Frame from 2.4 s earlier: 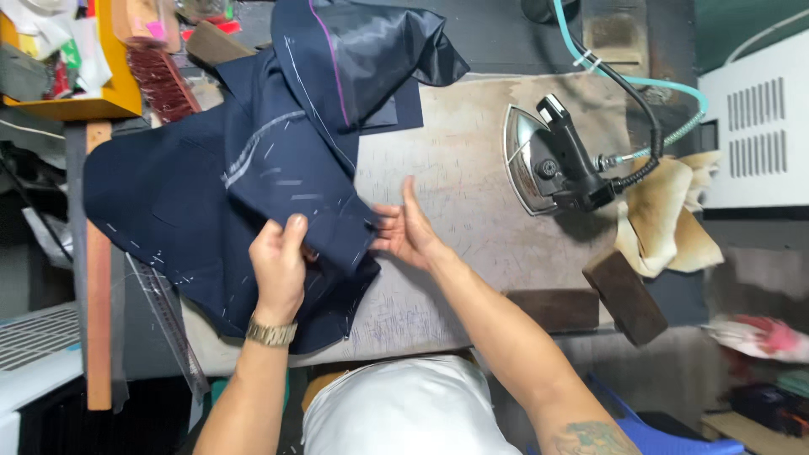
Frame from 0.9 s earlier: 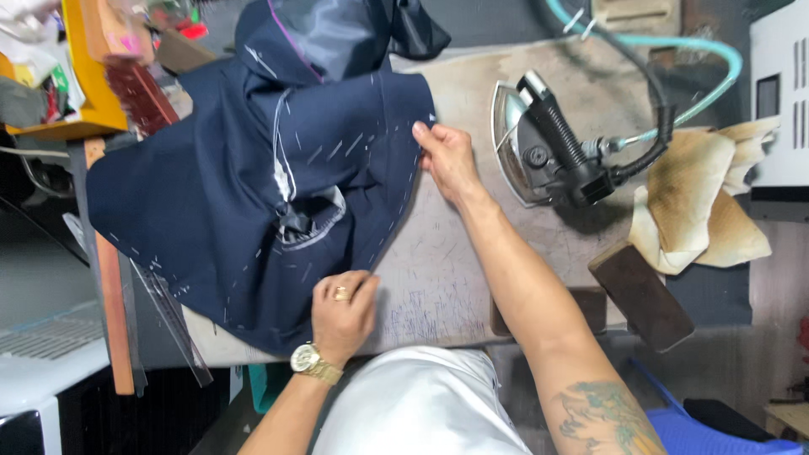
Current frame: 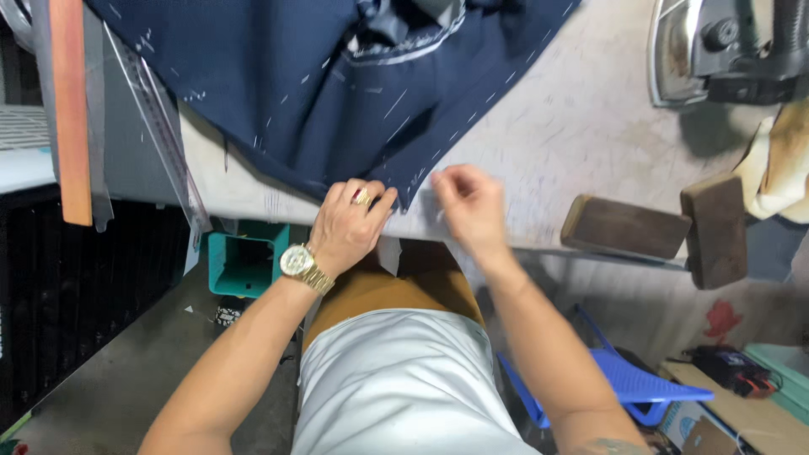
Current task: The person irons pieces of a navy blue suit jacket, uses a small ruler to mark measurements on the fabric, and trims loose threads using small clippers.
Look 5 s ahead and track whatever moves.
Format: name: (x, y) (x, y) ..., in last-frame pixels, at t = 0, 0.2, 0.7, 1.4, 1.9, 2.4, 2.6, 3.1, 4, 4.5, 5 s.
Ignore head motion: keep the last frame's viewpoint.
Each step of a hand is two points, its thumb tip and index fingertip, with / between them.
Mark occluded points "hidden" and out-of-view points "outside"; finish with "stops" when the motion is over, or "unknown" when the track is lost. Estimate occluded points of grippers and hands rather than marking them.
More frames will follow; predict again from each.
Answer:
navy blue suit jacket: (335, 82) (329, 98) (331, 97) (332, 107) (329, 109) (328, 115) (326, 118) (325, 118) (325, 56) (340, 46) (333, 87)
left hand: (390, 207)/(394, 193) (385, 205)/(392, 195) (377, 201)/(391, 187) (386, 205)/(397, 191) (396, 202)/(395, 193) (400, 202)/(396, 192) (400, 200)/(398, 190) (400, 200)/(398, 193) (406, 199)/(403, 188) (409, 201)/(403, 185) (405, 192)/(401, 182)
right hand: (449, 164)/(447, 169) (407, 187)/(414, 189) (408, 187)/(417, 186) (411, 219)/(405, 217) (413, 217)/(409, 215) (409, 202)/(417, 198) (409, 205)/(418, 199) (415, 211)/(409, 211) (539, 83)/(550, 73) outside unknown

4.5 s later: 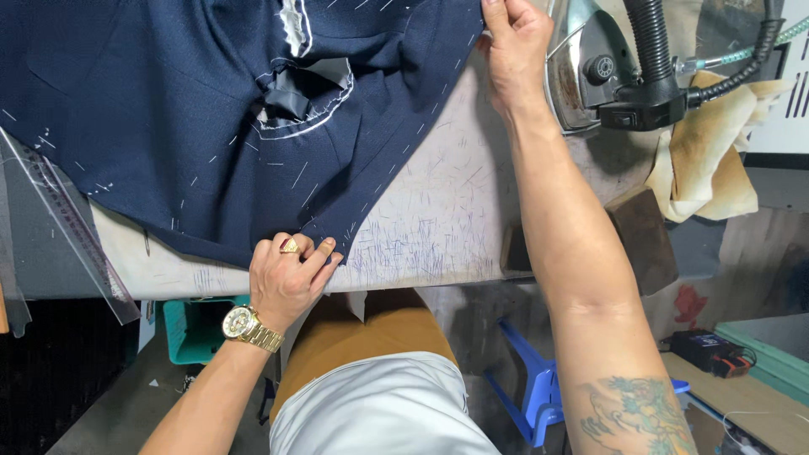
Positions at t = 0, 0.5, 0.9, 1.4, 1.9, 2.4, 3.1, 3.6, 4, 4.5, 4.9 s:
navy blue suit jacket: (240, 120) (242, 157) (237, 167) (233, 156) (229, 167) (225, 177) (222, 191) (229, 194) stops
steam iron: (616, 70) (616, 70) (616, 70) (602, 62) (476, 247) (392, 280) (372, 281) stops
thin metal needle tool: (147, 243) (147, 243) (147, 243) (147, 243) (147, 243) (147, 243) (147, 243) (147, 243) (141, 234) (134, 224) (261, 333)
left hand: (339, 255)/(331, 241) (332, 249)/(327, 239) (332, 255)/(327, 243) (330, 256)/(324, 244) (331, 257)/(326, 245) (327, 262)/(329, 248) (301, 258)/(321, 233) (206, 309)/(214, 295) (133, 246)/(130, 242) (138, 261)/(139, 265) (233, 362)/(250, 354)

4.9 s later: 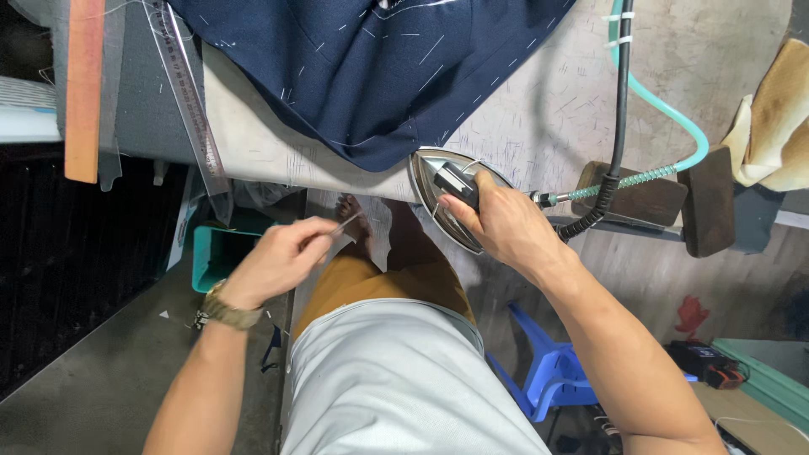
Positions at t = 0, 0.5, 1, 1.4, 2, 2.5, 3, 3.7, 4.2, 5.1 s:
steam iron: (459, 192) (463, 194) (459, 196) (459, 197) (465, 206) (462, 207) (465, 209) (609, 100) (653, 42) (653, 42)
dark wooden pressing block: (629, 196) (629, 196) (629, 196) (629, 196) (629, 196) (629, 196) (629, 196) (629, 196) (647, 192) (474, 165)
thin metal needle tool: (348, 221) (369, 173) (375, 174) (376, 174) (382, 173) (386, 174) (399, 175) (396, 179) stops
left hand: (322, 240)/(336, 237) (358, 183)/(366, 175) (363, 181)/(369, 176) (366, 182)/(370, 177) (370, 182)/(374, 178) (369, 186)/(380, 179) (365, 193)/(380, 187) (351, 200)/(376, 185) (360, 199)/(377, 191) (359, 194)/(378, 189)
right hand: (446, 200)/(476, 199) (447, 201)/(478, 201) (451, 201)/(481, 202) (452, 202)/(479, 201) (454, 210)/(482, 209) (456, 217)/(486, 217) (461, 223)/(491, 222) (666, 65)/(685, 49) (600, 210)/(619, 174) (432, 199)/(421, 168)

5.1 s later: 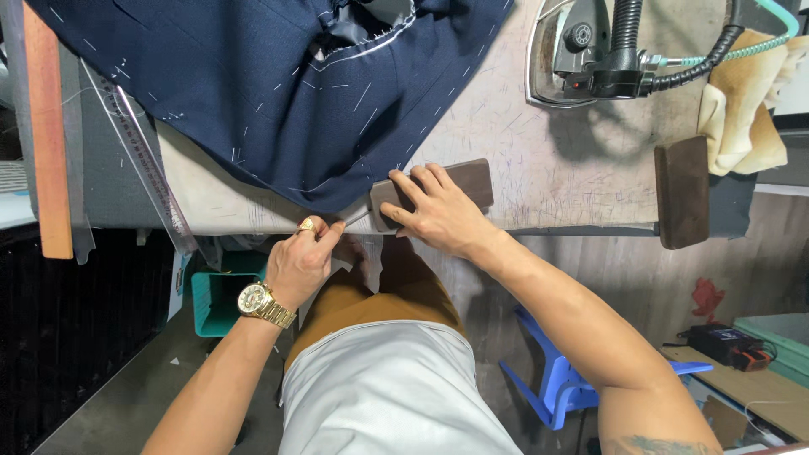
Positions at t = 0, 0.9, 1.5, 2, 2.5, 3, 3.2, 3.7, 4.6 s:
navy blue suit jacket: (272, 88) (272, 88) (286, 34) (293, 32) (283, 101) (283, 101) (283, 101) (283, 101) (274, 92)
dark wooden pressing block: (432, 195) (431, 196) (432, 196) (432, 196) (434, 207) (517, 185) stops
thin metal needle tool: (356, 219) (296, 197) (241, 176) (239, 166) (293, 188) (356, 221) (344, 218) stops
left hand: (324, 238)/(342, 230) (288, 216)/(289, 208) (248, 197)/(248, 192) (249, 191)/(244, 185) (280, 198)/(281, 187) (332, 241)/(338, 232) (330, 231)/(337, 223) (329, 240)/(336, 231) (334, 229)/(339, 225)
right hand: (398, 232)/(380, 205) (389, 234)/(375, 195) outside outside (414, 239)/(404, 202) (416, 207)/(413, 202) (401, 196)/(396, 192) (413, 196)/(407, 189) (382, 203)/(382, 187)

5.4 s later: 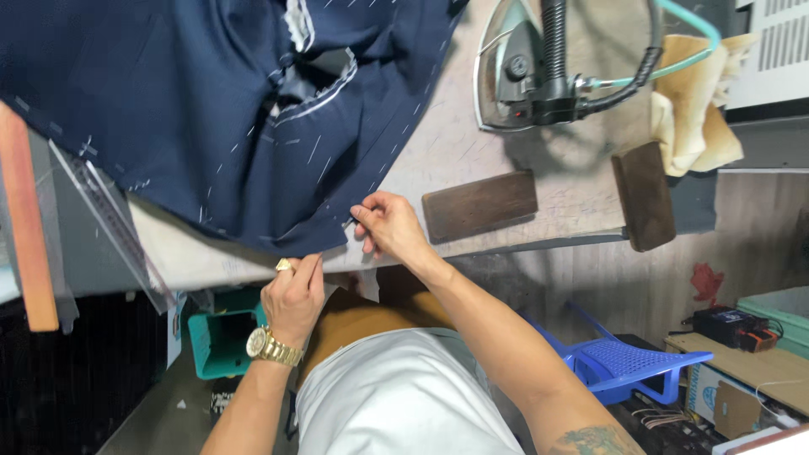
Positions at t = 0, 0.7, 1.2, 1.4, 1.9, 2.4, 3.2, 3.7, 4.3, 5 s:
navy blue suit jacket: (227, 114) (238, 148) (238, 148) (238, 148) (226, 143) (217, 143) (219, 129) (216, 144) (215, 152) (225, 146)
dark wooden pressing block: (480, 206) (480, 206) (480, 206) (480, 206) (504, 192) (498, 200) stops
thin metal needle tool: (329, 252) (333, 258) (286, 256) (265, 255) (211, 252) (211, 252) hidden hidden hidden hidden
left hand: (314, 262)/(318, 257) (317, 272)/(319, 260) (200, 268)/(199, 275) (185, 251)/(161, 222) (344, 244)/(341, 223) (345, 232)/(343, 221) (357, 210)/(349, 208) (355, 204)/(351, 203) (354, 205)/(343, 198) (348, 197)/(351, 195)
right hand: (356, 203)/(360, 207) (430, 207)/(445, 236) unknown

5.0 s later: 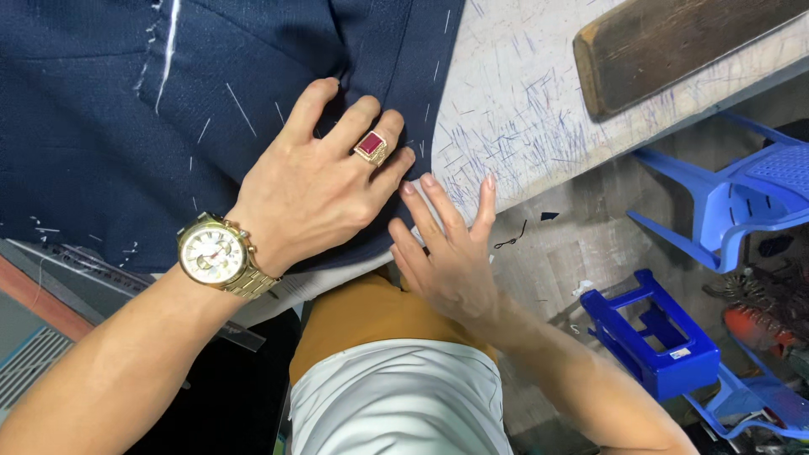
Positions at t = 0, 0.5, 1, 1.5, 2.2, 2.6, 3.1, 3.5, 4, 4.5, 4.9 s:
navy blue suit jacket: (202, 114) (205, 113) (205, 109) (200, 116) (190, 101) (183, 106) (183, 103) (166, 54) (165, 69) (146, 88) (136, 98)
steam iron: outside outside outside outside outside outside outside outside outside (581, 135) (490, 161)
left hand: (399, 159)/(400, 147) (392, 156)/(400, 144) (395, 164)/(406, 147) (388, 157)/(402, 147) (387, 163)/(401, 142) (384, 163)/(403, 141) (381, 164)/(400, 142) (374, 159)/(397, 140) stops
right hand: (398, 232)/(399, 227) (398, 234)/(401, 226) (403, 229)/(407, 222) (392, 232)/(398, 219) (394, 234)/(401, 223) (389, 238)/(396, 224) (386, 233)/(390, 215) (495, 153)/(513, 112) unknown

